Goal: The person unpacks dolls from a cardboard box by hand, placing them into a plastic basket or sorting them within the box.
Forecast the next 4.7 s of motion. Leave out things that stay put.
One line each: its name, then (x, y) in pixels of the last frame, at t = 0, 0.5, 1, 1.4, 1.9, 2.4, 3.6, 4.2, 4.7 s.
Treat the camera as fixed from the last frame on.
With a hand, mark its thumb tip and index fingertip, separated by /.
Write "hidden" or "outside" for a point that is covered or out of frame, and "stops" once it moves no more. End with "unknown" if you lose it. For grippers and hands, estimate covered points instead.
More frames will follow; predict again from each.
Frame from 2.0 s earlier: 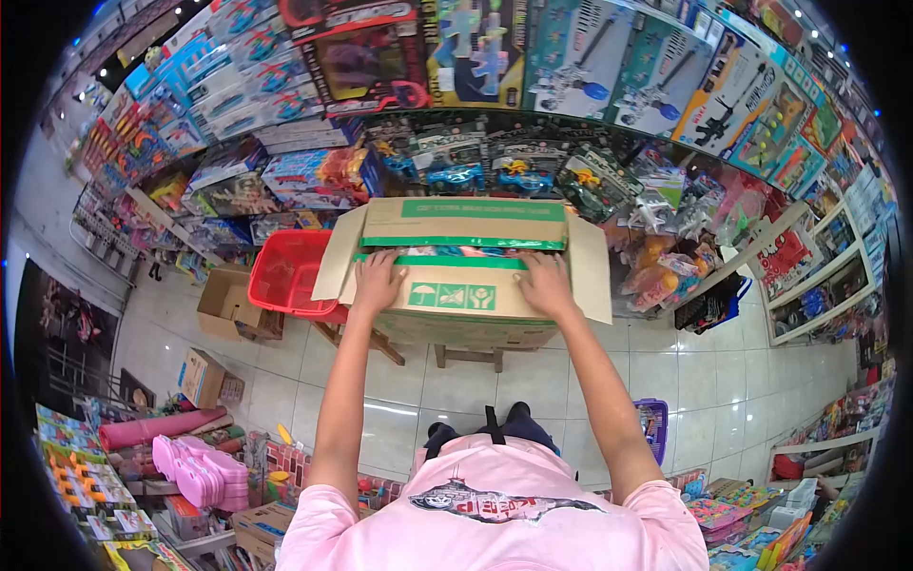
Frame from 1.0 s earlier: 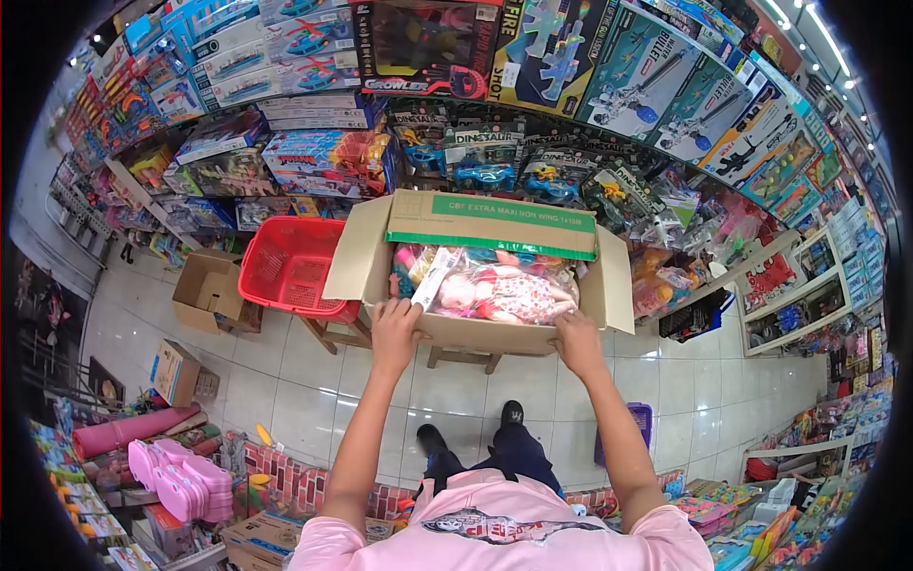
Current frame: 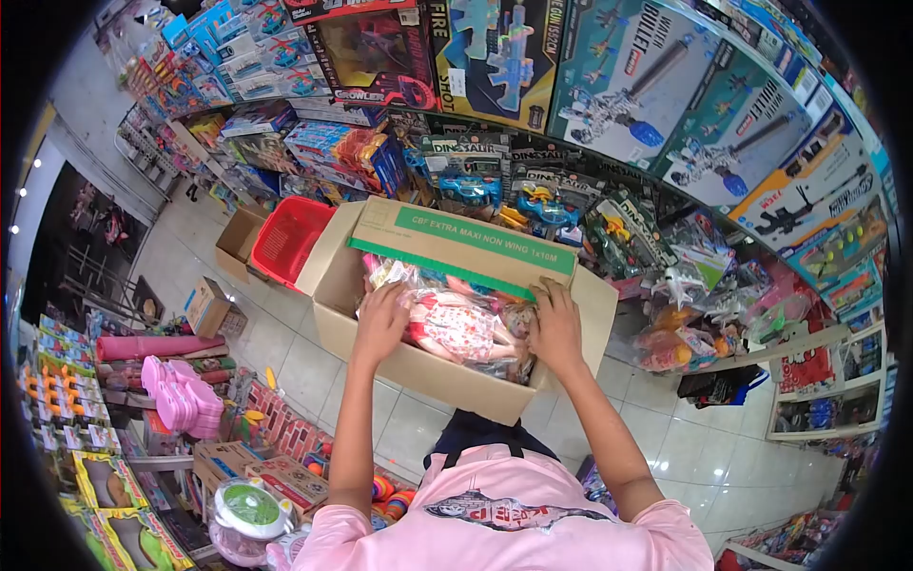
large cardboard box with green tape: (454, 307) (455, 300) (472, 289) (469, 289) (447, 283) stops
bagged baby doll in red floral dress: (449, 327) (449, 327) (449, 327) (449, 327) (443, 320) (464, 319) (368, 494) (319, 521) (250, 474)
bagged doll in turquoise dress: (445, 284) (445, 284) (445, 284) (445, 284) (445, 284) (445, 284) (435, 270) (294, 448) (221, 387)
left hand: (409, 310)/(402, 286) (479, 275)/(452, 246) (562, 234)/(548, 200) (557, 253)/(544, 223) (481, 350)/(459, 346) (473, 366)/(448, 356) (357, 511)/(342, 501) (303, 543)/(299, 524) (242, 484)/(239, 480)
right hand: (537, 318)/(537, 289) (555, 275)/(546, 255) (570, 199)/(574, 202) (576, 199)/(584, 185) (492, 342)/(489, 325) (503, 300)/(498, 300) (460, 274)/(459, 260) (309, 431)/(299, 430) (230, 357)/(227, 373)

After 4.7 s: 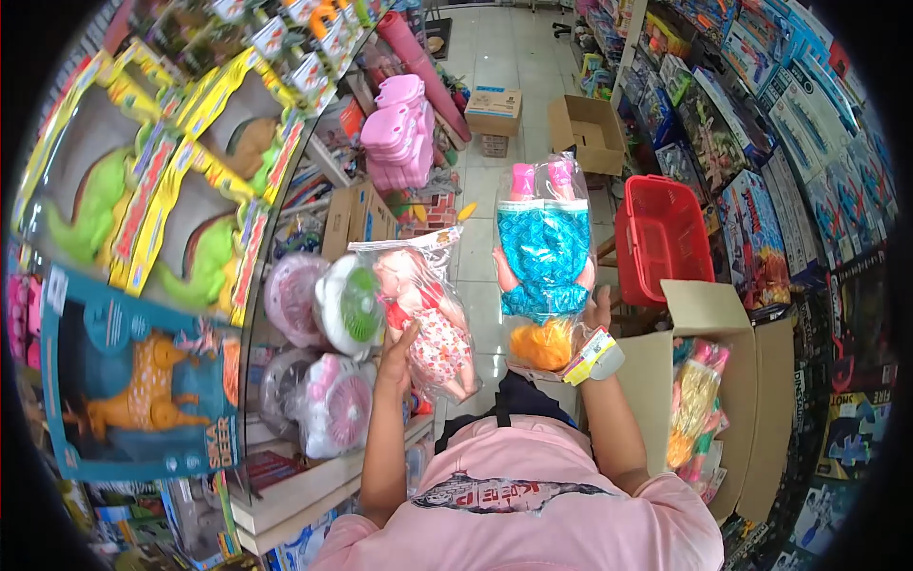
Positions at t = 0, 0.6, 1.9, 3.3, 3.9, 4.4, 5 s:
bagged baby doll in red floral dress: (427, 321) (500, 198) (706, 207) (657, 244) stops
bagged doll in turquoise dress: (545, 266) (627, 197) (644, 236) (639, 243) stops
bagged doll in gold dress: (693, 400) (693, 400) (693, 400) (693, 400) (693, 400) (693, 400) (685, 427)
left hand: (415, 326)/(406, 307) (493, 193)/(492, 191) (685, 185)/(704, 189) (561, 220)/(566, 222) (550, 277)/(550, 270) (559, 391)/(559, 399) (713, 406)/(723, 411)
right hand: (608, 284)/(563, 264) (636, 208)/(631, 200) (650, 232)/(656, 247) (489, 269)/(481, 271) (434, 271)/(434, 267) (468, 391)/(469, 389) (661, 482)/(665, 488)

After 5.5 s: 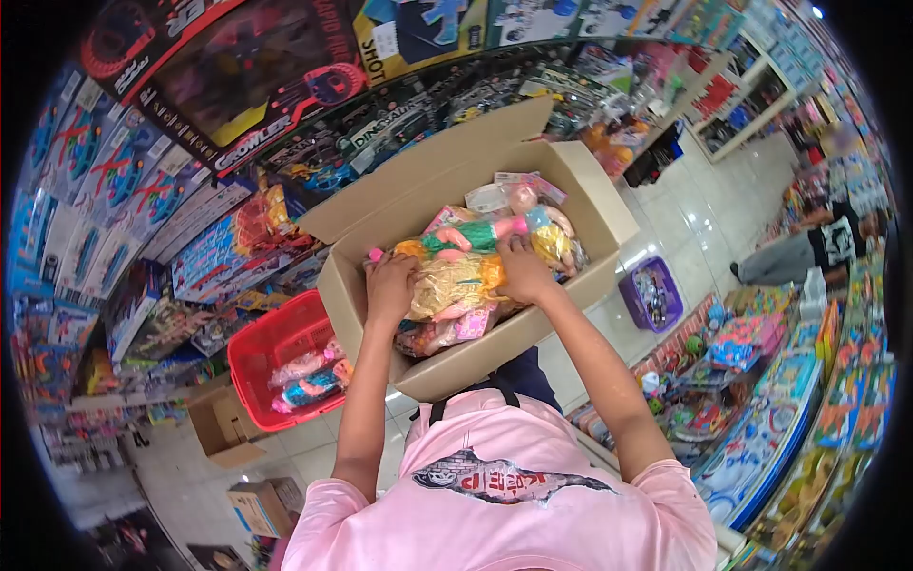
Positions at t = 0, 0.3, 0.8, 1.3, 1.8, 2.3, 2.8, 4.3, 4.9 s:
bagged doll in gold dress: (454, 283) (452, 270) (300, 414) (326, 481) (320, 484) (341, 524) (302, 527) (300, 378) (302, 383)
bagged doll in green dress: (471, 236) (471, 236) (438, 248) (434, 242) (378, 306) (278, 449) (255, 368) (291, 349) (291, 349)
left hand: (416, 276)/(413, 266) (386, 277)/(387, 273) (343, 392)/(337, 386) (347, 473)/(337, 461) (345, 508)/(337, 492) (361, 558)/(358, 545) (315, 553)/(309, 541) (272, 383)/(268, 371) (278, 397)/(270, 385)
right hand: (497, 290)/(503, 245) (526, 204)/(514, 199) (468, 261)/(446, 228) (471, 243)/(451, 212) (417, 295)/(393, 264) (287, 450)/(263, 418) (263, 371)/(251, 356) (329, 373)/(324, 340) (332, 368)/(328, 354)

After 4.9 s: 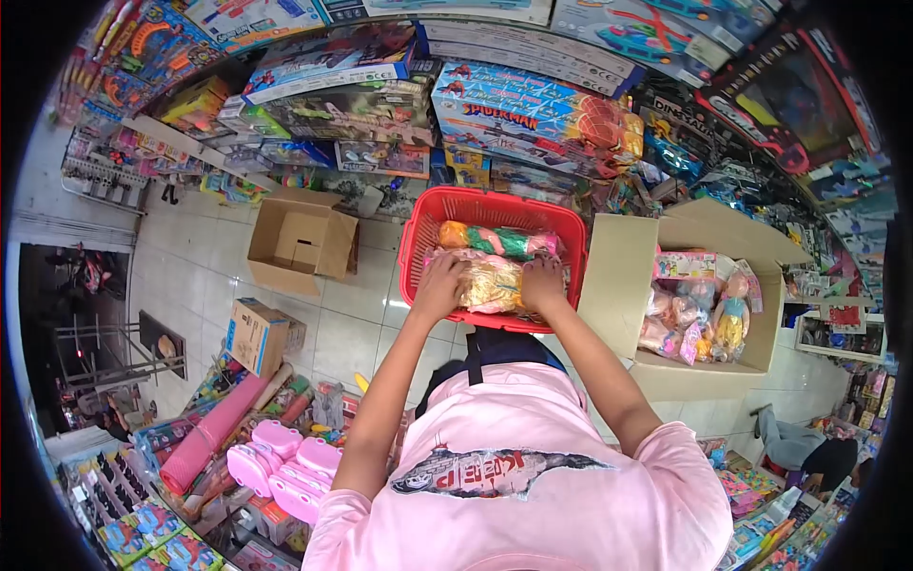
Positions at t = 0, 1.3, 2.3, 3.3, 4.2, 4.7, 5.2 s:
bagged baby doll in blue floral dress: (682, 307) (682, 307) (688, 308) (708, 295) (595, 267) (579, 408) (536, 483)
bagged doll in orange floral dress: hidden (654, 304) (654, 304) (654, 304) (644, 301) (655, 286) (740, 278)
left hand: (466, 282)/(468, 264) (489, 391)/(484, 391) (713, 319)/(712, 304) (733, 268)/(723, 271) (652, 336)/(632, 313) (636, 447)/(617, 429) (590, 510)/(569, 493)
right hand: (533, 292)/(534, 275) (622, 450)/(620, 448) (727, 319)/(728, 300) (739, 325)/(736, 296) (663, 327)/(658, 293) (681, 311)/(674, 283) (772, 311)/(772, 271)

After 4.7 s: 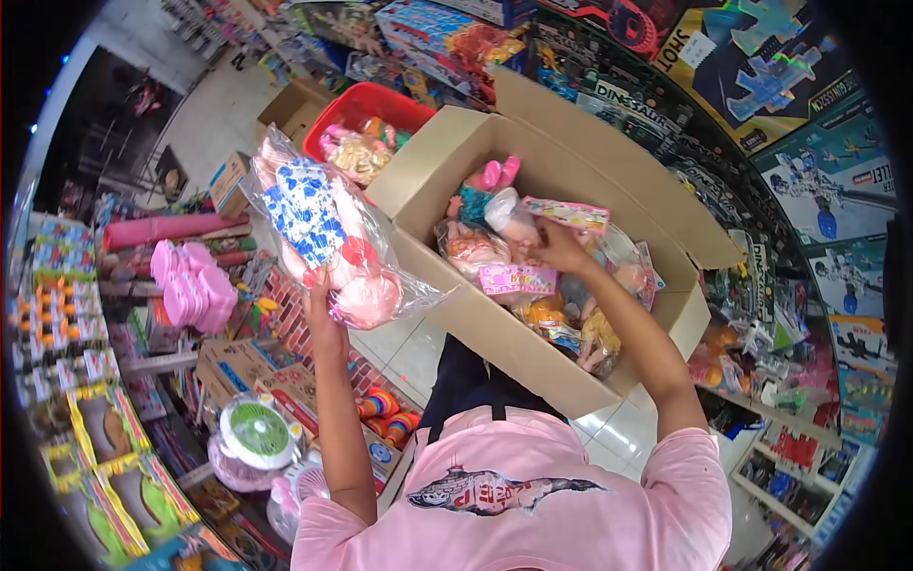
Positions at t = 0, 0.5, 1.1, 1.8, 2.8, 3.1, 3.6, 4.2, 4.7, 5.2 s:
bagged baby doll in blue floral dress: (317, 226) (261, 278) (208, 236) (216, 183) (328, 77) (336, 107) (363, 150) stops
bagged doll in orange floral dress: (519, 228) (530, 156) (307, 124) (334, 94) (384, 122) stops
left hand: (319, 274)/(326, 256) (264, 324)/(270, 305) (200, 282)/(205, 268) (205, 208)/(208, 200) (282, 94)/(289, 77) (304, 101)/(320, 90) (346, 133)/(361, 122) (320, 187)/(330, 175) (292, 248)/(290, 247) (355, 267)/(355, 264)
right hand: (528, 255)/(536, 228) (531, 164)/(541, 115) (289, 98)/(310, 74) (308, 93)/(313, 77) (365, 80)/(378, 74) (338, 94)/(361, 78) (356, 160)/(382, 156) (335, 254)/(349, 249) (339, 380)/(341, 383) (340, 389)/(340, 391)

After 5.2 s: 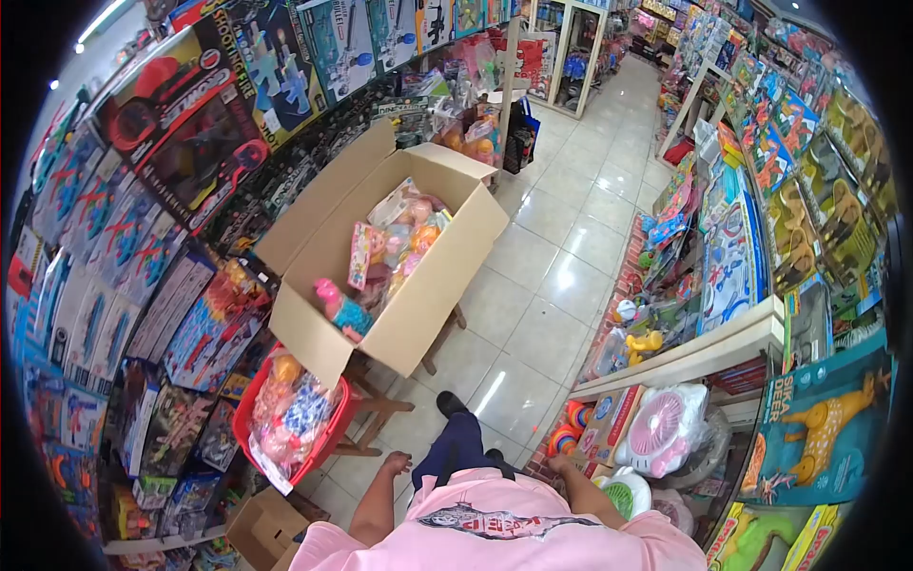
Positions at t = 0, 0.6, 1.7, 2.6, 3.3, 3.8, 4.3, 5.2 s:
baby doll in bag with pink header card: (392, 285) (392, 285) (392, 285) (351, 209) (322, 282) (316, 280) (319, 276) (385, 347)
bagged doll in pale blue dress: (399, 236) (399, 236) (399, 236) (399, 236) (399, 236) (419, 230) (408, 218) (559, 346)
left hand: (413, 455)/(411, 458) (401, 415)/(403, 419) (343, 256)/(340, 264) (311, 202)/(315, 199) (318, 272)/(305, 277) (325, 278)/(321, 280) (334, 271)/(329, 273) (397, 353)/(379, 333)
right hand: (544, 461)/(548, 463) (525, 353)/(529, 355) (397, 194)/(390, 188) (394, 212)/(373, 189) (365, 243)/(359, 242) (393, 253)/(377, 231) (410, 217)/(409, 194) (617, 326)/(605, 314)

